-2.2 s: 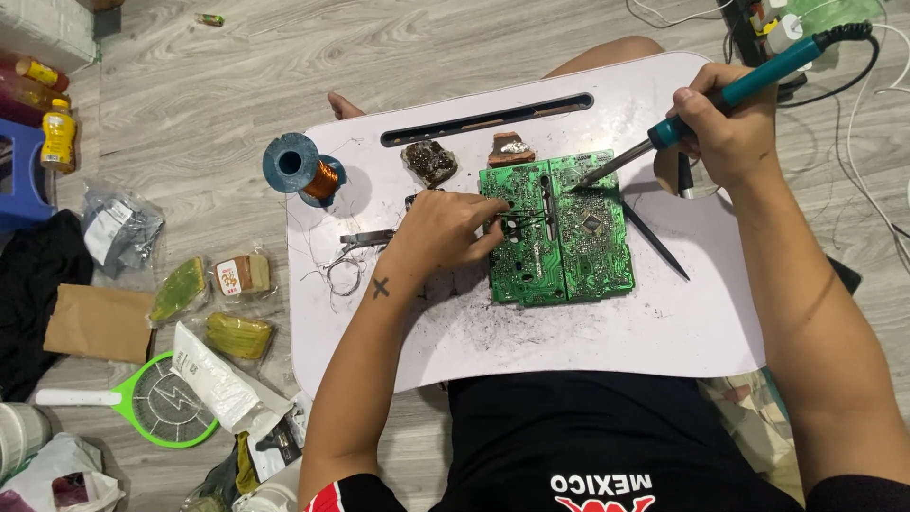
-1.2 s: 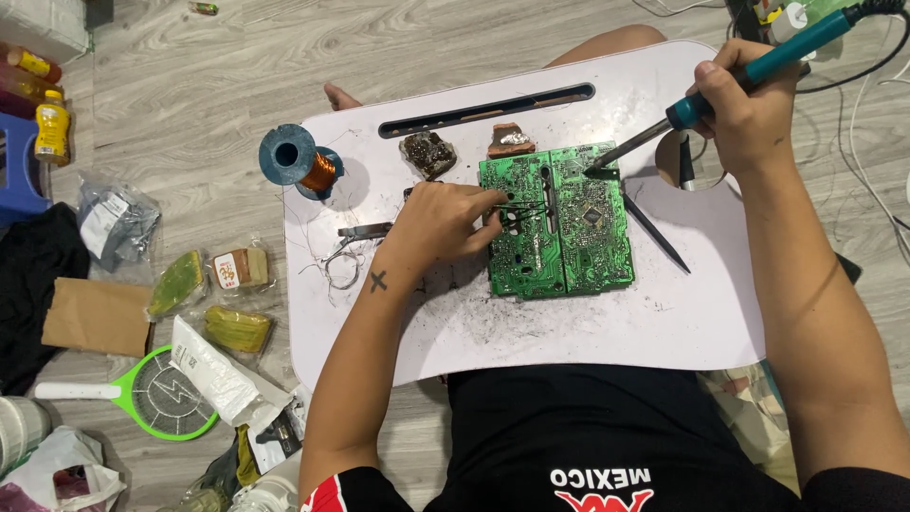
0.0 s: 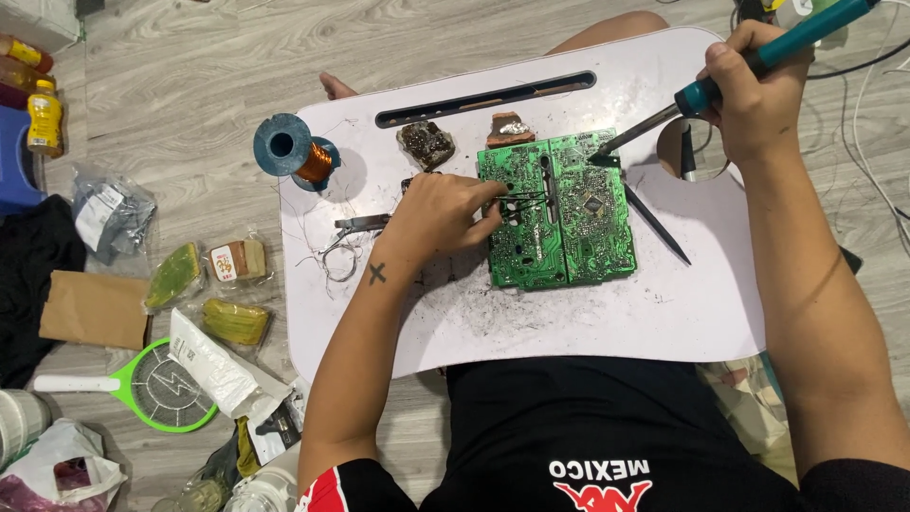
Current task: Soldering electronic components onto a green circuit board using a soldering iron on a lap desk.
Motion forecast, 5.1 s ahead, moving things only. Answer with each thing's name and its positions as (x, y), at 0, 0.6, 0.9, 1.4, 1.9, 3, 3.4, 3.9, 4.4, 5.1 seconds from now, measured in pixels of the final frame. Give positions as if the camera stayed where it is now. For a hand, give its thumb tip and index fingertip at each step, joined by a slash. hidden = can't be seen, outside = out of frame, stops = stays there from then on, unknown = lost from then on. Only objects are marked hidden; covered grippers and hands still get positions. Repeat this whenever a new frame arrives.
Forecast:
left hand: (489, 202)/(498, 192) (491, 204)/(499, 192) (489, 203)/(500, 190) (489, 202)/(498, 191) (490, 203)/(498, 191) (491, 206)/(499, 189) (490, 204)/(498, 190) (489, 203)/(500, 190) (489, 202)/(497, 189) (502, 188)/(511, 176)

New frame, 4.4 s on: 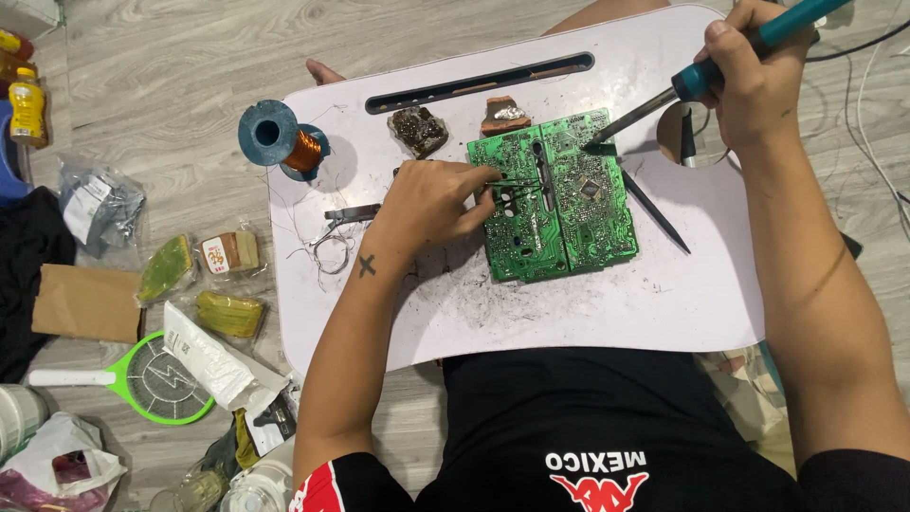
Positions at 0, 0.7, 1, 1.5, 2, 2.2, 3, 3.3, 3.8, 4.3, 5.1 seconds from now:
metal tweezers: (512, 182) (521, 176) (548, 164) (549, 163) (550, 164) (550, 164) (547, 164) (545, 163) (543, 164) (535, 166) (535, 166)
left hand: (482, 190)/(490, 176) (496, 175)/(505, 162) (514, 169)/(525, 151) (518, 170)/(526, 148) (522, 171)/(530, 150) (522, 173)/(528, 149) (520, 175)/(527, 149) (518, 173)/(523, 148) (520, 175)/(525, 149) (510, 171)/(516, 154) (510, 175)/(514, 158)
right hand: (715, 31)/(719, 48) (717, 31)/(720, 47) (727, 30)/(735, 43) (723, 33)/(727, 41) (724, 34)/(741, 18) (724, 33)/(739, 22) (717, 36)/(721, 44) (714, 35)/(721, 43) (719, 36)/(724, 43) (705, 40)/(710, 49) (711, 33)/(707, 48)

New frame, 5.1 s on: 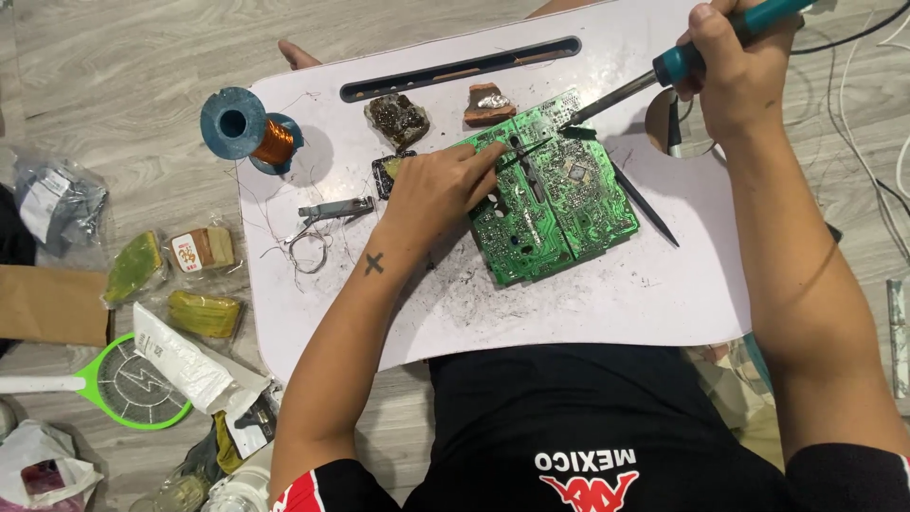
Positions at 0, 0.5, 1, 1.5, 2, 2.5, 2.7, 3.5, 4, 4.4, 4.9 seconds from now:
teal-handled soldering iron: (702, 48) (702, 48) (702, 43) (698, 62) (696, 65) (695, 65) (691, 67) (688, 75) (694, 65) stops
metal tweezers: (519, 155) (520, 155) (520, 155) (528, 176) (532, 178) (533, 176) (533, 176) (528, 176) (528, 174) (527, 176) (511, 168)
green circuit board: (539, 189) (540, 189) (539, 187) (533, 212) stops
left hand: (494, 165)/(497, 147) (494, 164)/(499, 145) (494, 166)/(500, 149) (500, 197)/(507, 172) (501, 197)/(511, 171) (498, 197)/(511, 169) (498, 193)/(511, 169) (492, 195)/(505, 168) (491, 186)/(506, 158) (494, 188)/(504, 164) (481, 172)/(494, 152)
right hand: (703, 13)/(698, 29) (699, 14)/(696, 28) (704, 9)/(704, 20) (692, 29)/(701, 40) (694, 29)/(707, 43) (696, 28)/(703, 33) (685, 30)/(694, 42) (680, 40)/(685, 47) (699, 28)/(706, 30) stops

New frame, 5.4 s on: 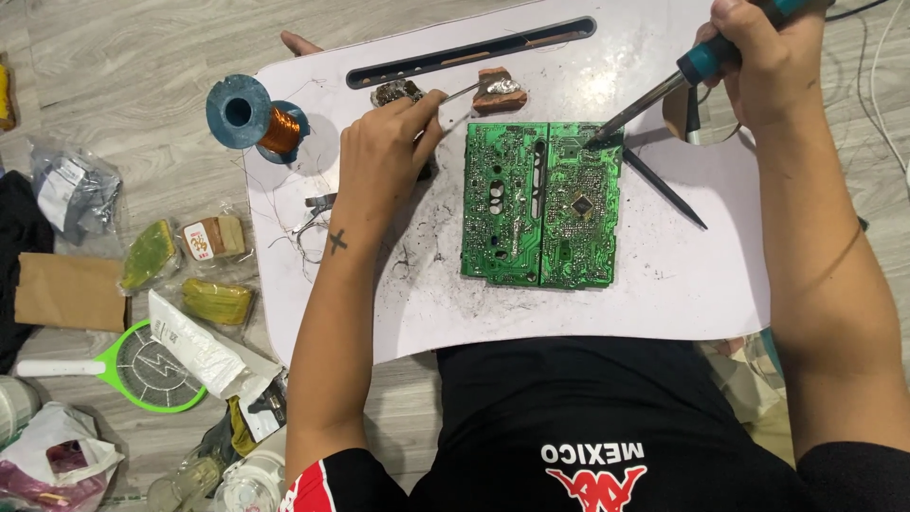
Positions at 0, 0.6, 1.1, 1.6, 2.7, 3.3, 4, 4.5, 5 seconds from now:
teal-handled soldering iron: (715, 48) (713, 55) hidden hidden (606, 71) (606, 66) (612, 68) (621, 62) (681, 131)
metal tweezers: (454, 95) (457, 99) (453, 95) (466, 104) (460, 102) (455, 99) (457, 105) (458, 110) (515, 213)
left hand: (440, 117)/(440, 95) (434, 120)/(441, 103) (431, 113)/(439, 95) (445, 124)/(450, 103) (437, 123)/(445, 103) (429, 119)/(437, 98) (436, 121)/(444, 103) (433, 123)/(444, 111) (492, 209)/(501, 212)

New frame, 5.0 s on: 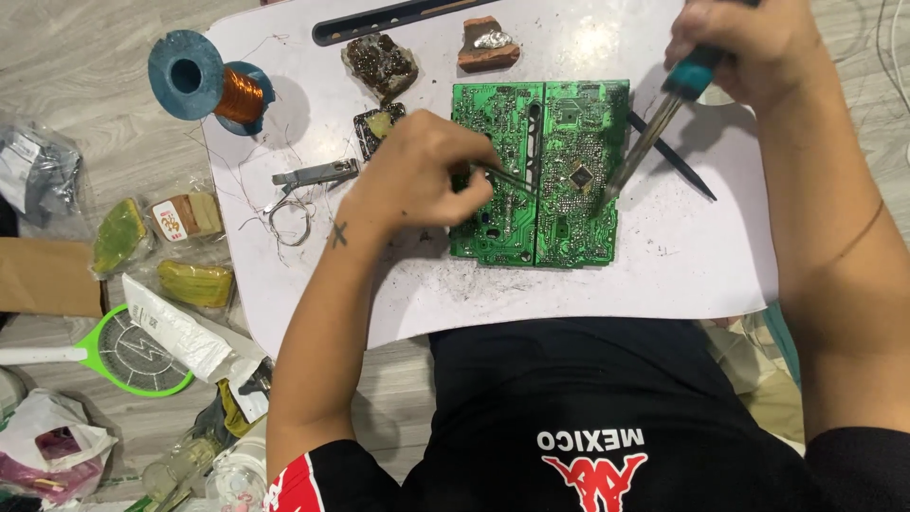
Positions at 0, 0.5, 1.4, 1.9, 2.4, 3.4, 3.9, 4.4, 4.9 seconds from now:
teal-handled soldering iron: (690, 77) (667, 93) (671, 77) (670, 63) (663, 51) stops
metal tweezers: (503, 176) (516, 196) (518, 171) (482, 146) (480, 143) (493, 155) (501, 159) stops
green circuit board: (537, 174) (537, 174) (522, 147) stops
left hand: (478, 172)/(489, 176) (493, 194)/(504, 188) (492, 164)/(490, 163) (454, 147)/(447, 149) (448, 146)/(446, 148) (471, 151)/(467, 156) (472, 155)/(478, 150) stops
right hand: (686, 30)/(686, 24) (639, 76)/(646, 83) (655, 52)/(660, 47) (662, 26)/(665, 25) (672, 7)/(668, 14) (670, 13)/(669, 18) stops

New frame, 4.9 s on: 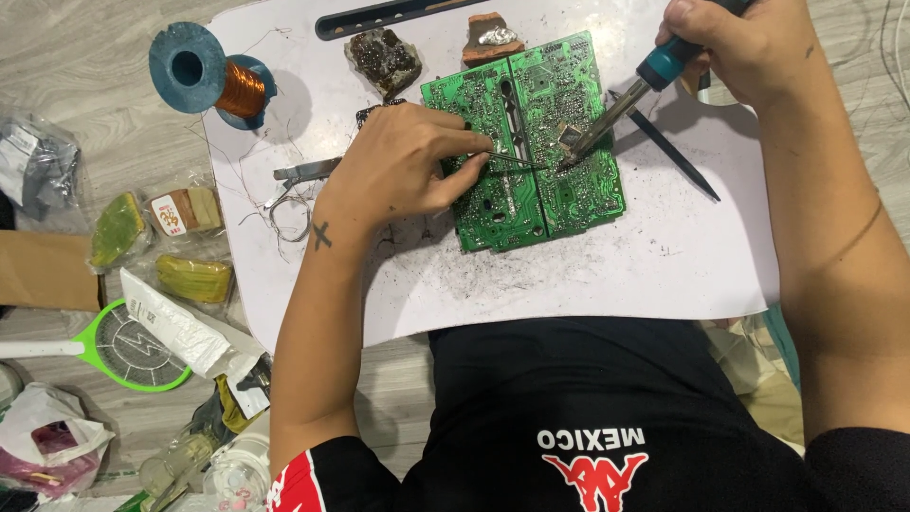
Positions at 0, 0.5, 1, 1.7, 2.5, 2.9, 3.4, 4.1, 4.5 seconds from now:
metal tweezers: (506, 159) (474, 117) (447, 56) (448, 54) (506, 170) (503, 169) stops
left hand: (475, 153)/(482, 148) (461, 115)/(468, 117) (426, 74)/(429, 60) (427, 69)/(429, 64) (483, 166)/(484, 162) (481, 168)/(477, 167) (479, 168)/(474, 165) stops
right hand: (672, 14)/(670, 21) (676, 15)/(676, 18) (675, 13)/(677, 15) (675, 16)/(678, 16) (682, 22)/(682, 18) (678, 32)/(681, 33) (651, 50)/(655, 54) (655, 37)/(661, 44) (658, 33)/(663, 38)

